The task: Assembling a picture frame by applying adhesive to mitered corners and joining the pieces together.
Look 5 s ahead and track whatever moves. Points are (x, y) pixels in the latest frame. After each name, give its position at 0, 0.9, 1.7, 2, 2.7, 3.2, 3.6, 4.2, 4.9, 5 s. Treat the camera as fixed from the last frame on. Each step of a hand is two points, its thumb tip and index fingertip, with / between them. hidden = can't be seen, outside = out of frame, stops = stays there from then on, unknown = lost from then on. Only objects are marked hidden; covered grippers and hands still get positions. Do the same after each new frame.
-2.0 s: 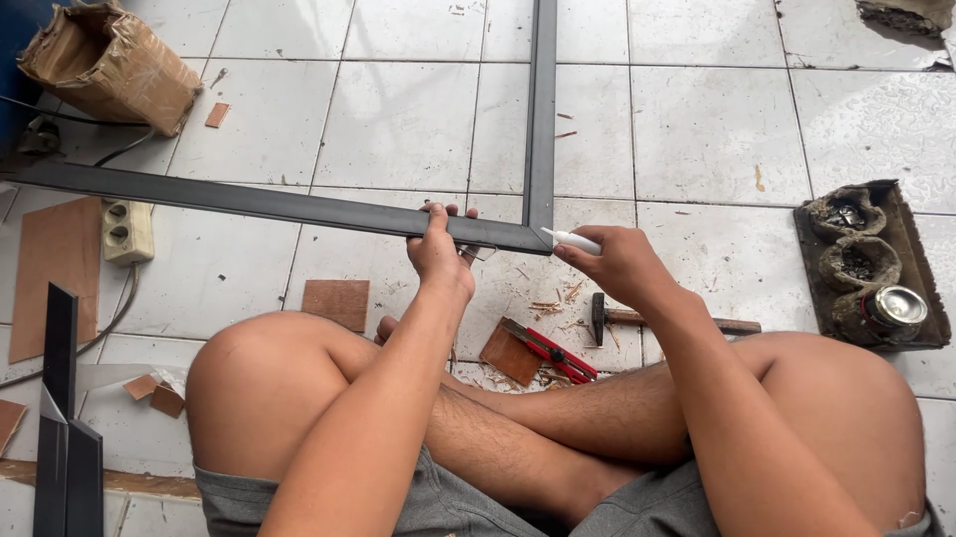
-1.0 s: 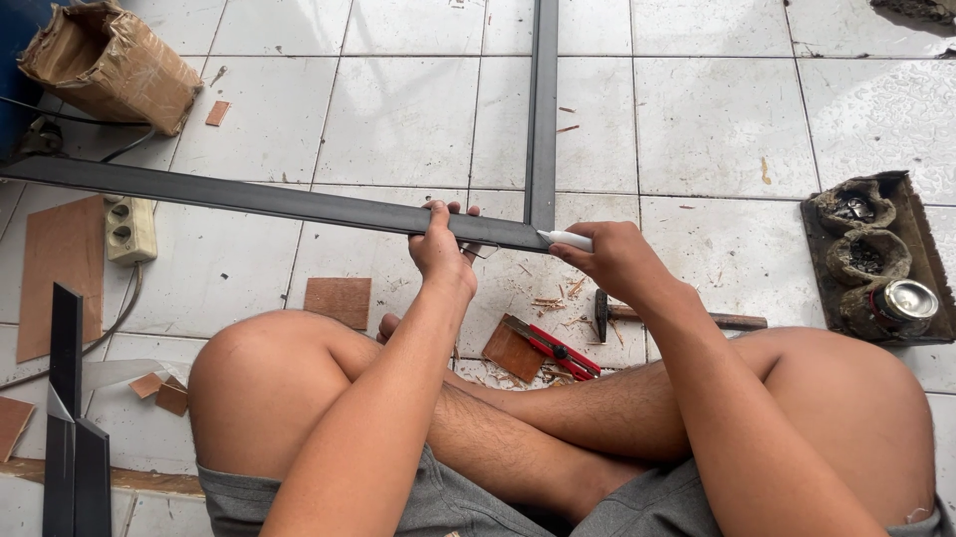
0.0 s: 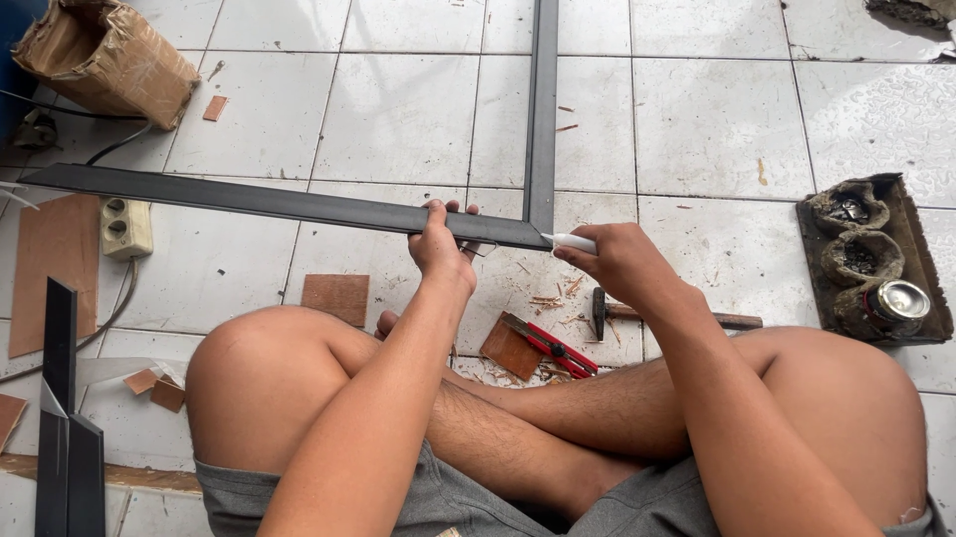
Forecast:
L-shaped black frame half: (535, 228) (536, 231) (540, 225) (546, 220) (552, 219) (564, 224) (577, 235) (564, 231) (569, 242) (562, 248)
small white glue bottle: (575, 243) (579, 250) (655, 221) (691, 239) (692, 248) (692, 257) stops
left hand: (433, 207)/(428, 207) (433, 210)/(429, 211) (434, 205)/(431, 210) (438, 203)/(435, 207) (443, 198)/(441, 202) (462, 192)/(456, 197) (483, 196)/(478, 202) (478, 180)/(473, 183) (497, 189)/(490, 193) (492, 205)/(481, 215)
right hand: (561, 257)/(563, 252) (564, 262)/(566, 259) (646, 214)/(633, 216) (677, 248)/(686, 231) (691, 210)/(709, 208) (578, 223)/(584, 229) (570, 222)/(578, 230) (575, 216)/(570, 210) (625, 216)/(626, 213) (631, 216)/(626, 204)

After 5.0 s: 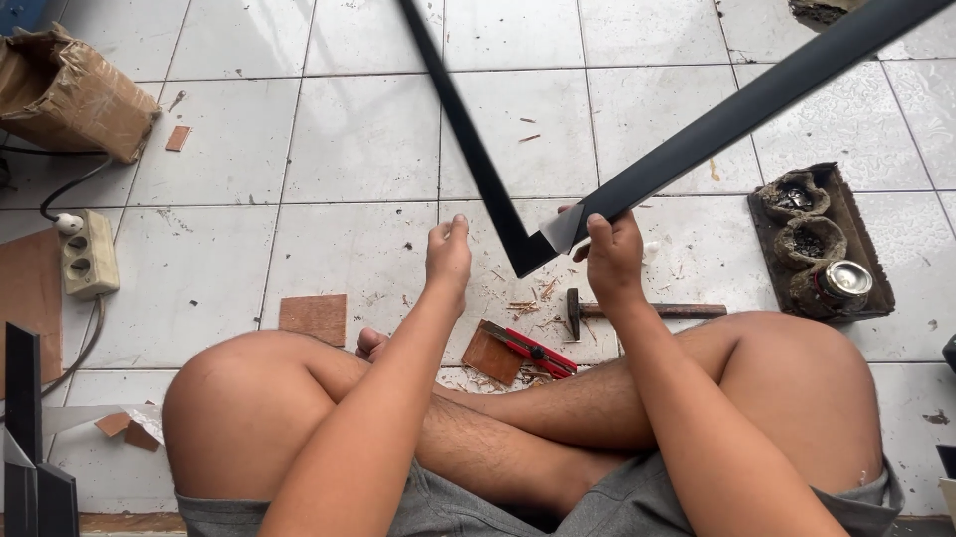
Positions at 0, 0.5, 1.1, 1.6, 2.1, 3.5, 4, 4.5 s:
L-shaped black frame half: (529, 254) (524, 274) (520, 273) (516, 276) (542, 236) stops
long black molding strip with plastic film: (21, 430) (21, 430) (21, 430) (21, 430) (21, 430) outside outside (101, 415)
left hand: (458, 216)/(449, 227) (460, 226)/(462, 234) (458, 232)/(458, 230) (461, 236)/(449, 234) (471, 233)/(464, 230) outside outside (35, 321)/(71, 319)
right hand: (591, 218)/(586, 207) (581, 220)/(571, 216) (572, 254)/(554, 256) (552, 278)/(533, 280) (567, 237)/(559, 222) unknown

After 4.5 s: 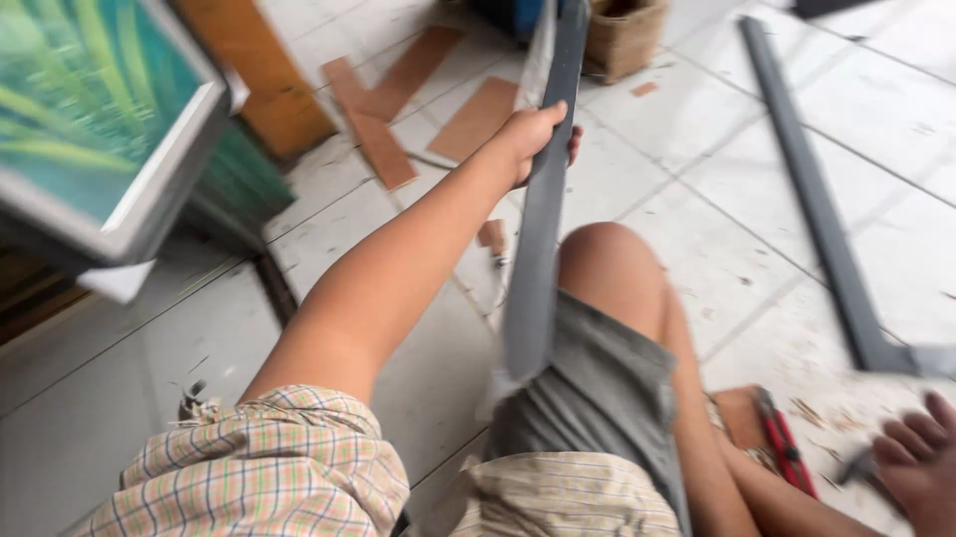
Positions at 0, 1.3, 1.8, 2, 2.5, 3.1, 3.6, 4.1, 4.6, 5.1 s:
long black molding strip with plastic film: (547, 179) (831, 179) (822, 173) (816, 170) (824, 170) (807, 173) (804, 174) (787, 175) (824, 173) (812, 169)
left hand: (558, 106)/(564, 120) (836, 376)/(846, 355) (855, 380)/(861, 379) (856, 374)/(853, 372) (854, 390)/(853, 390) (831, 306)/(862, 304) (830, 358)/(878, 342) (813, 357)/(855, 337) (869, 363)/(907, 343) (858, 350)/(894, 329)

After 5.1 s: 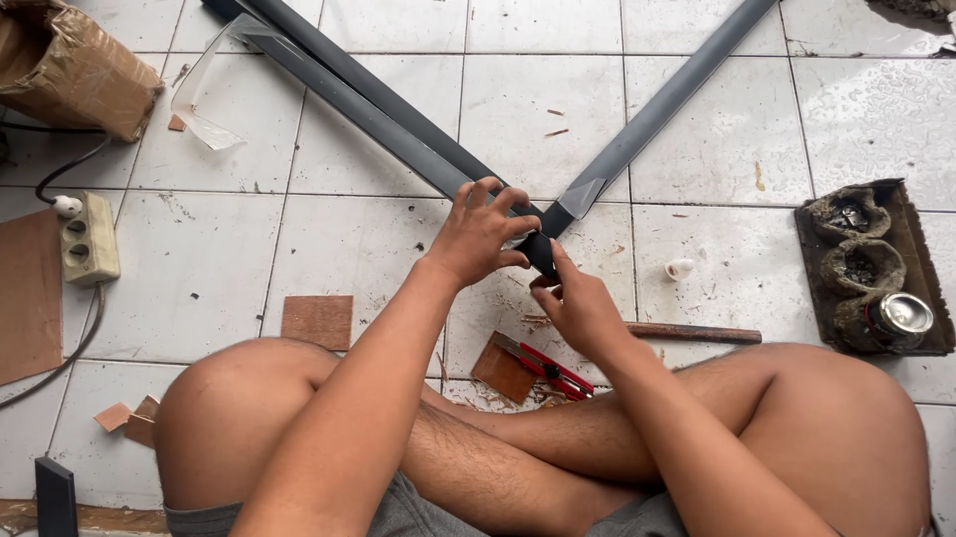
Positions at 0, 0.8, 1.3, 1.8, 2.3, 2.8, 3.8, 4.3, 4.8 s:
long black molding strip with plastic film: (381, 127) (366, 135) (366, 152) stops
short black molding strip with plastic film: (55, 500) (55, 500) (55, 500) outside (1, 507) (399, 199) (497, 179) (508, 177) (690, 154)
left hand: (524, 265)/(530, 228) (513, 266)/(517, 225) (137, 256)/(175, 307) outside (107, 454)/(67, 404) (420, 211)/(462, 203) (525, 275)/(518, 242) (538, 275)/(531, 245) (491, 223)/(481, 218)
right hand: (539, 295)/(555, 242) (582, 258)/(571, 311) (557, 259)/(558, 303) unknown

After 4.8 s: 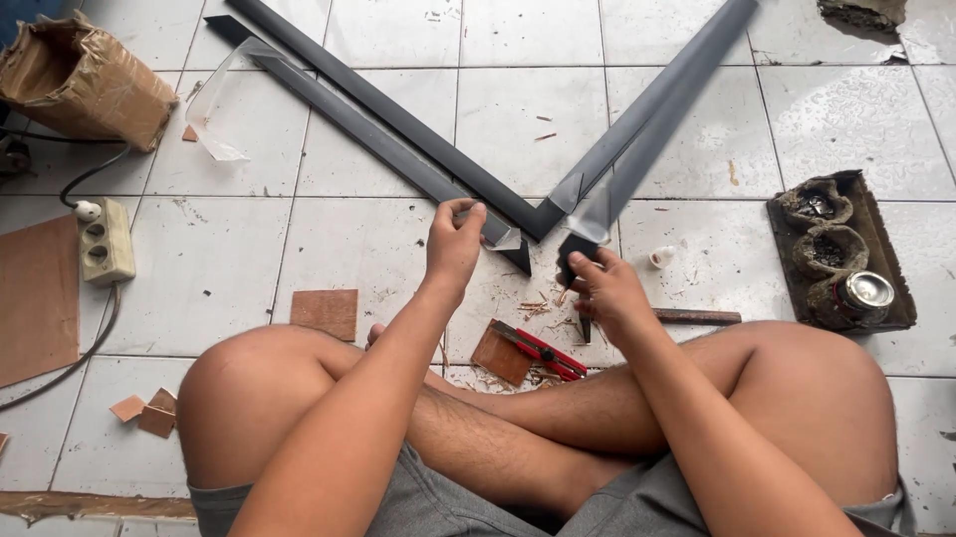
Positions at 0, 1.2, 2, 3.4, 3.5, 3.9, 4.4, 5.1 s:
long black molding strip with plastic film: (372, 140) (386, 140) (393, 146) (409, 142) stops
left hand: (482, 205)/(473, 204) (519, 259)/(532, 230) (524, 262)/(534, 234) (534, 259)/(541, 226) (534, 259)/(541, 226) (534, 261)/(541, 231) stops
right hand: (573, 255)/(577, 252) (570, 245)/(576, 262) (571, 243)/(565, 223) stops

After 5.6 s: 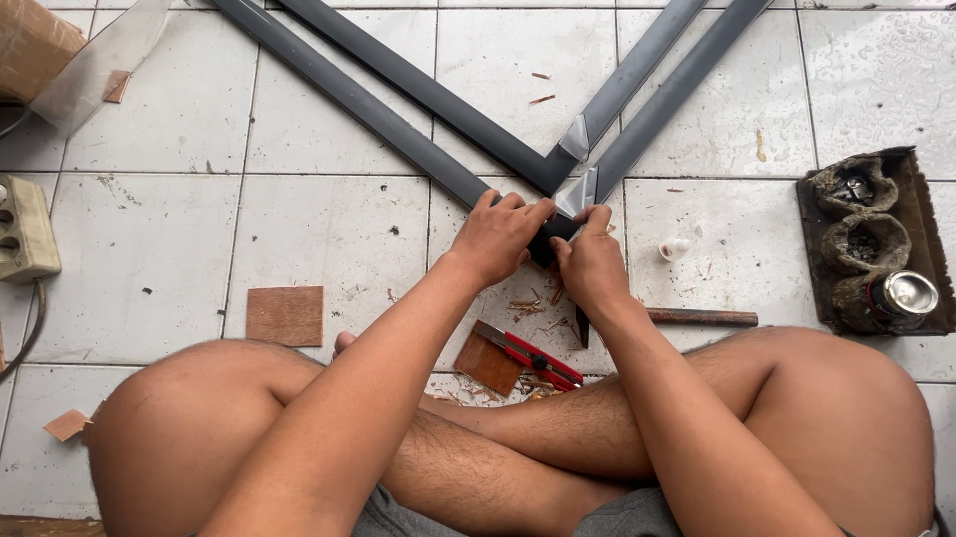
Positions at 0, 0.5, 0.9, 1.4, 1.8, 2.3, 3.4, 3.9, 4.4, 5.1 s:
small white glue bottle: (674, 249) (674, 249) (674, 249) (674, 249) (674, 249) (674, 249) (674, 249) (584, 278) (574, 299) (563, 301)
short black molding strip with plastic film: (668, 100) (665, 99) (664, 98) (668, 95) (669, 95) (668, 97) (704, 74) (687, 87) (672, 103) (670, 107)
left hand: (521, 248)/(540, 212) (526, 246)/(562, 220) (532, 241)/(562, 240) (529, 248)/(556, 246) (532, 251)/(559, 244) (530, 253)/(558, 246) (539, 257)/(565, 251) stops
right hand: (558, 242)/(582, 224) (554, 250)/(580, 234) (557, 254)/(577, 245) (574, 268)/(588, 258) (569, 266)/(572, 275) (559, 268)/(565, 276) (689, 271)/(724, 229) (574, 289)/(576, 282) (571, 312)/(590, 290) (566, 315)/(581, 312)

